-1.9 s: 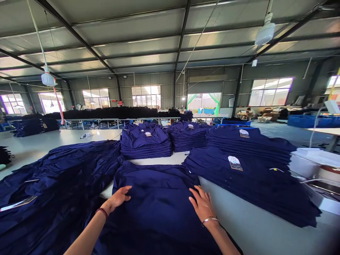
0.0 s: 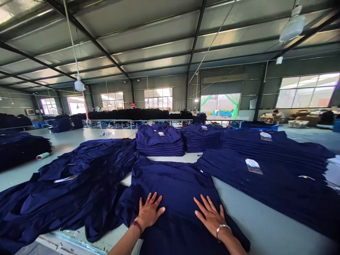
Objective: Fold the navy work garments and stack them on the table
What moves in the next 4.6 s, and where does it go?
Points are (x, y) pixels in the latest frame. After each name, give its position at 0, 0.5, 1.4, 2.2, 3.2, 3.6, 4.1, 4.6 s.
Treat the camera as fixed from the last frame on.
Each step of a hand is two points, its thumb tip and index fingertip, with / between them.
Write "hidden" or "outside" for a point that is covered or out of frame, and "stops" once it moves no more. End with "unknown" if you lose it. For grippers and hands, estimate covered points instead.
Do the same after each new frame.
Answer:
navy work garment: (176, 207) (176, 207) (176, 207) (175, 218) (167, 212) (160, 190) (161, 176) (160, 162)
left hand: (163, 209)/(162, 197) (160, 219)/(159, 203) unknown

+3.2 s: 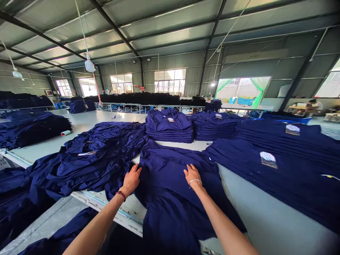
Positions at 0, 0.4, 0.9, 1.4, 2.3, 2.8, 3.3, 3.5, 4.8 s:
navy work garment: (178, 190) (171, 172) (172, 160) (172, 149) (166, 160) (162, 161) (163, 166) (162, 162) (171, 195)
left hand: (137, 179)/(143, 168) (140, 177)/(145, 168) (145, 182)/(149, 179) (144, 186)/(148, 182) (146, 183)/(146, 171) (140, 183)/(145, 174) (137, 185)/(145, 175) (136, 186)/(144, 175) (143, 190)/(146, 183)
right hand: (187, 171)/(187, 166) (177, 162)/(173, 159) (154, 163)/(154, 162) (156, 164)/(155, 164) (151, 158)/(149, 157) (182, 158)/(183, 156) unknown

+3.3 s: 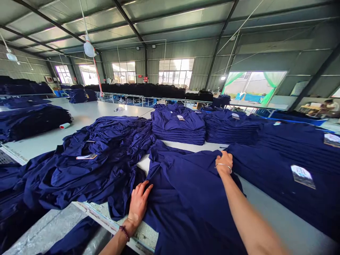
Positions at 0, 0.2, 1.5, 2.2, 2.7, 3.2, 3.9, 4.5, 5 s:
navy work garment: (189, 198) (191, 200) (195, 213) (191, 206) (189, 207) (188, 202) (189, 205) (190, 203) (187, 191)
left hand: (142, 195)/(152, 184) (142, 197)/(151, 184) (151, 206)/(153, 195) (170, 198)/(169, 186) (169, 198)/(167, 186) (172, 176)/(173, 169) (166, 200)/(166, 199) (177, 187)/(177, 177) (178, 162)/(179, 160)

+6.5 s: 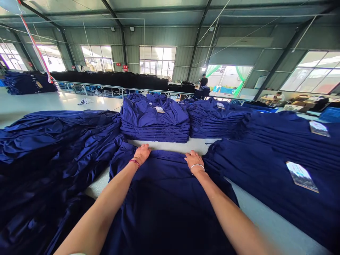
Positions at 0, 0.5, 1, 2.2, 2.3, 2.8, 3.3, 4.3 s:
navy work garment: (167, 202) (171, 236) outside outside outside outside (168, 215) (167, 223)
left hand: (147, 152)/(149, 153) (137, 158)/(143, 157) (137, 235)/(140, 205) outside outside outside unknown
right hand: (186, 158)/(186, 158) (200, 169)/(198, 168) (192, 230)/(191, 209) outside outside outside (196, 229)/(192, 227) (199, 226)/(195, 219)

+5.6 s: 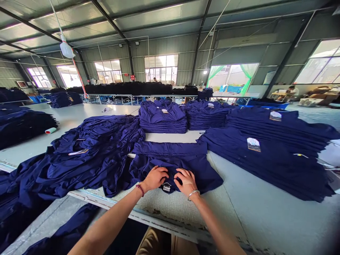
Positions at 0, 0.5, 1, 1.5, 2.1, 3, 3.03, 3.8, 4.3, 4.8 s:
bunch of paper hang tags: (167, 186) (173, 178) (173, 175) (173, 176) (174, 176) (172, 172) (171, 173) (171, 179) (169, 198) (169, 202)
left hand: (163, 179)/(169, 177) (169, 179)/(172, 175) (167, 176)/(171, 173) (167, 194)/(173, 174) (167, 196)/(172, 174) (171, 172)/(170, 176) (171, 173)/(169, 177) (168, 175)/(168, 179) (173, 183)/(170, 190) (167, 193)/(168, 187)
right hand: (176, 179)/(174, 177) (180, 179)/(177, 174) (185, 180)/(180, 175) (184, 179)/(181, 173) (184, 179)/(181, 173) (186, 181)/(183, 172) stops

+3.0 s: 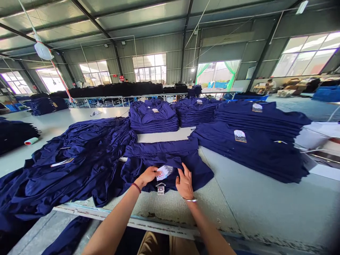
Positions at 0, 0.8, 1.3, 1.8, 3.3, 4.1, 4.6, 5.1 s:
bunch of paper hang tags: (165, 173) (165, 179) (164, 199) (164, 202) (166, 209) stops
left hand: (164, 173)/(162, 177) (161, 176)/(161, 180) (166, 184)/(164, 190) (162, 194)/(162, 188) (151, 173)/(155, 175) (147, 166)/(148, 166) (152, 164)/(154, 164) (161, 185)/(161, 167)
right hand: (180, 179)/(176, 170) (179, 178)/(177, 168) (179, 178)/(176, 168) (179, 178)/(177, 168) (182, 172)/(177, 171) (178, 169)/(177, 166) (174, 166)/(171, 166) (165, 178)/(166, 166)

